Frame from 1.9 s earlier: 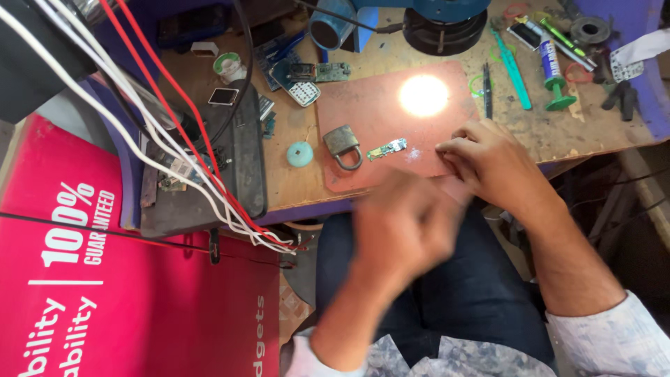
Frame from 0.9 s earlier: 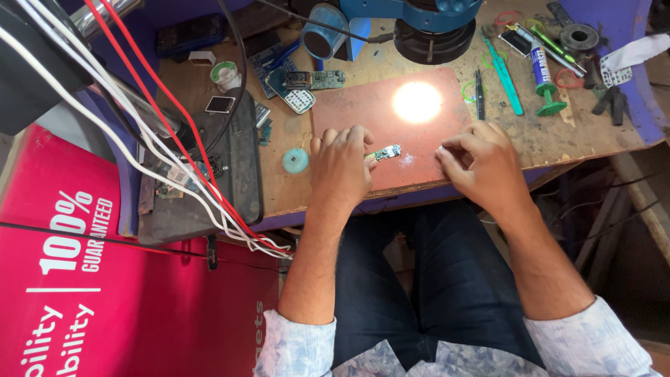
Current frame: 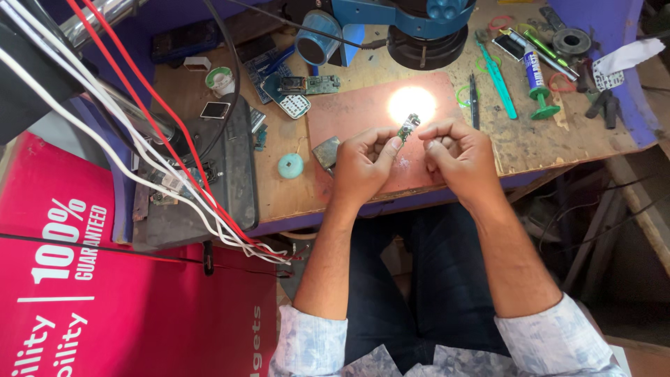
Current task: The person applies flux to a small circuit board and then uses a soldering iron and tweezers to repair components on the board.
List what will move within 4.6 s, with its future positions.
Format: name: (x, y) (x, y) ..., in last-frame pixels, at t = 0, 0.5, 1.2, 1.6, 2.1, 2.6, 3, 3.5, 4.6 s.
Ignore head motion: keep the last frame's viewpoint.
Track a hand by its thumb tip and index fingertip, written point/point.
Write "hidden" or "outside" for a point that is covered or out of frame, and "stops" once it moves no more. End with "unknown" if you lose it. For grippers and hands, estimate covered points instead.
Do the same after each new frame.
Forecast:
small narrow circuit board: (406, 129) (410, 131) (417, 136) (417, 136) (416, 134) (416, 134) (418, 147) (416, 157) (407, 155)
left hand: (400, 140)/(401, 134) (402, 141)/(402, 134) (405, 145)/(408, 136) (407, 148)/(409, 137) (406, 146)/(408, 139) (403, 146)/(408, 138) (401, 146)/(412, 138) (405, 151)/(413, 145) (392, 141)/(397, 128)
right hand: (427, 144)/(423, 138) (424, 143)/(441, 121) (421, 146)/(442, 118) (419, 144)/(438, 120) (421, 143)/(427, 123) (423, 148)/(425, 127) (444, 143)/(443, 120) (476, 124)/(475, 106) (422, 165)/(419, 146)

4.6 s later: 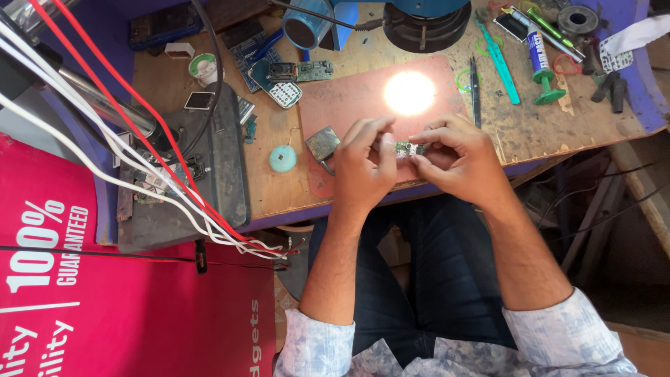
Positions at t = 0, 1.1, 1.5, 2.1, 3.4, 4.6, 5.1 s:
flux syringe with green plunger: (540, 60) (536, 56) (531, 86) (377, 147) (472, 126) stops
left hand: (387, 135)/(393, 121) (378, 142)/(386, 126) (420, 149)/(404, 114) (404, 146)/(397, 128) (403, 169)/(406, 156) stops
right hand: (419, 159)/(416, 139) (534, 82)/(549, 77) (536, 96)/(555, 77) (488, 149)/(497, 114) (531, 95)/(469, 146) (511, 99)/(457, 145) (521, 101)/(461, 147)

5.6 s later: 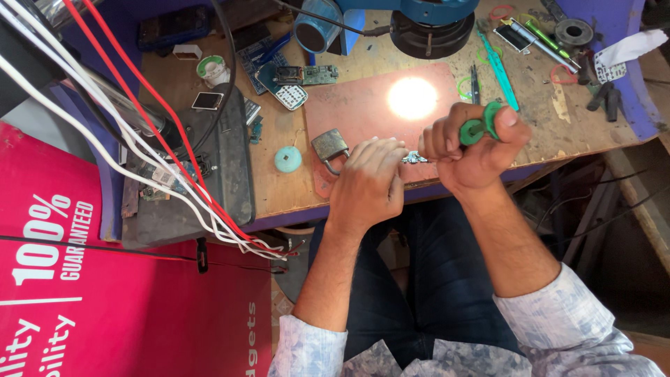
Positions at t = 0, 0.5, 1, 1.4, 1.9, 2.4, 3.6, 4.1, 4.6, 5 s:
flux syringe with green plunger: (468, 134) (451, 134) (446, 133) (444, 135) (444, 135) (443, 136) (514, 65) (520, 62) stops
right hand: (522, 110)/(458, 155) (489, 104)/(446, 151) (477, 105)/(440, 147) (475, 107)/(439, 148) (474, 108)/(438, 148) (474, 109)/(438, 148) (532, 111)/(526, 86) (543, 97)/(551, 71) (540, 274)/(536, 258) (527, 310)/(519, 295)

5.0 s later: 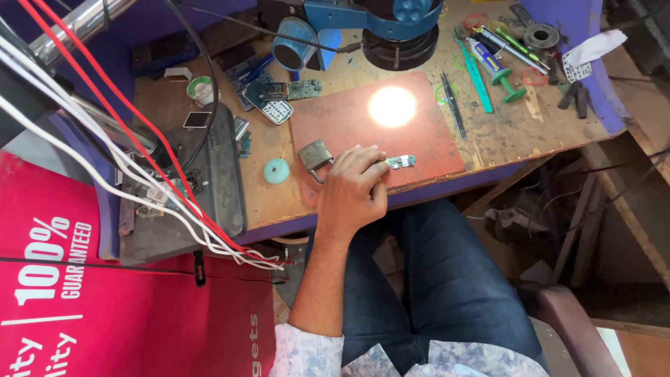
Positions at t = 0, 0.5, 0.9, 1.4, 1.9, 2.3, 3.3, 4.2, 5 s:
black tweezers: (452, 105) (452, 105) (448, 96) (453, 98) (365, 164) (350, 165) (354, 163) (355, 162) (360, 160)
soldering iron: hidden hidden (554, 132) (552, 134) (559, 141) (560, 139) (468, 189) (468, 200) (468, 200)
left hand: (378, 178)/(384, 164) (373, 175)/(381, 160) (477, 130)/(451, 129) (452, 118)/(440, 125) (357, 157)/(358, 150) (357, 177)/(357, 168) (371, 164)/(370, 157) stops
right hand: (522, 304)/(514, 290) (580, 206)/(586, 196) (543, 97)/(548, 92) (538, 97)/(539, 93) (546, 101)/(548, 97) (548, 101)/(550, 100) (446, 173)/(445, 160) (439, 182)/(436, 174) (447, 182)/(443, 174)

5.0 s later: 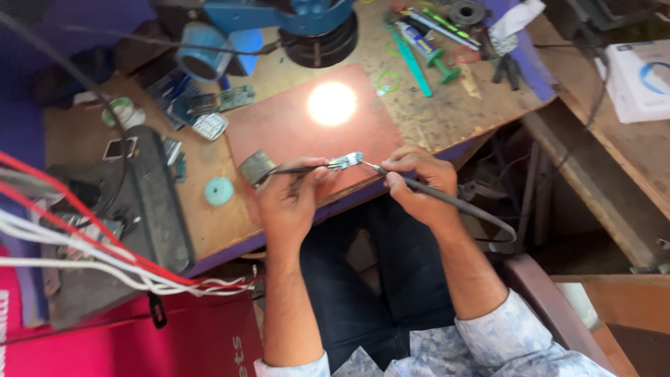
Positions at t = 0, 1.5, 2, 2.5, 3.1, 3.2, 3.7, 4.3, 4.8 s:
black tweezers: (298, 170) (466, 113) (466, 113) (324, 180) (301, 193) (303, 194) (308, 192) stops
soldering iron: (419, 186) (587, 160) (585, 160) (480, 181) (418, 196) (418, 197) (413, 199) stops
left hand: (319, 168)/(315, 160) (484, 116)/(478, 108) (482, 117)/(477, 109) (344, 169)/(337, 162) (317, 184)/(313, 174) (317, 185)/(315, 175) stops
right hand: (395, 172)/(390, 165) (572, 123)/(565, 119) (567, 124)/(561, 121) (443, 154)/(438, 141) (379, 178)/(379, 172) (379, 177)/(378, 172) (375, 180)/(375, 173) stops

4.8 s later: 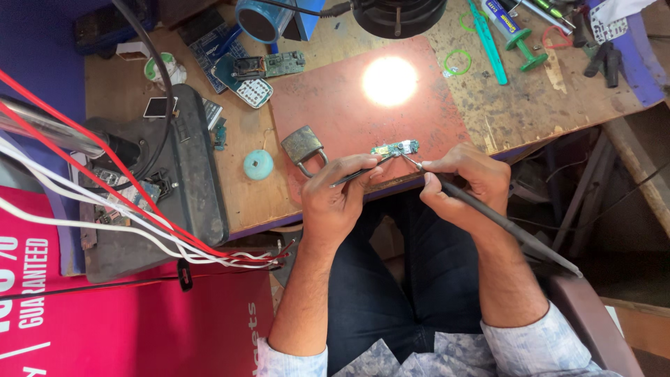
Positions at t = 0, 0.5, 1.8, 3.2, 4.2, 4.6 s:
black tweezers: (359, 174) (359, 173) (359, 173) (355, 166) (609, 101) (611, 105)
soldering iron: (468, 199) (468, 200) (463, 204) (529, 183) (666, 176) (666, 177)
left hand: (372, 168)/(371, 156) (373, 167)/(371, 157) (371, 166)/(372, 158) (376, 160)/(371, 149) (617, 105)/(619, 94) (618, 107)/(620, 99)
right hand: (428, 174)/(431, 165) (428, 174)/(430, 164) (426, 177)/(424, 166) (495, 145)/(493, 142) (649, 137)/(655, 133) (651, 136)/(656, 132)

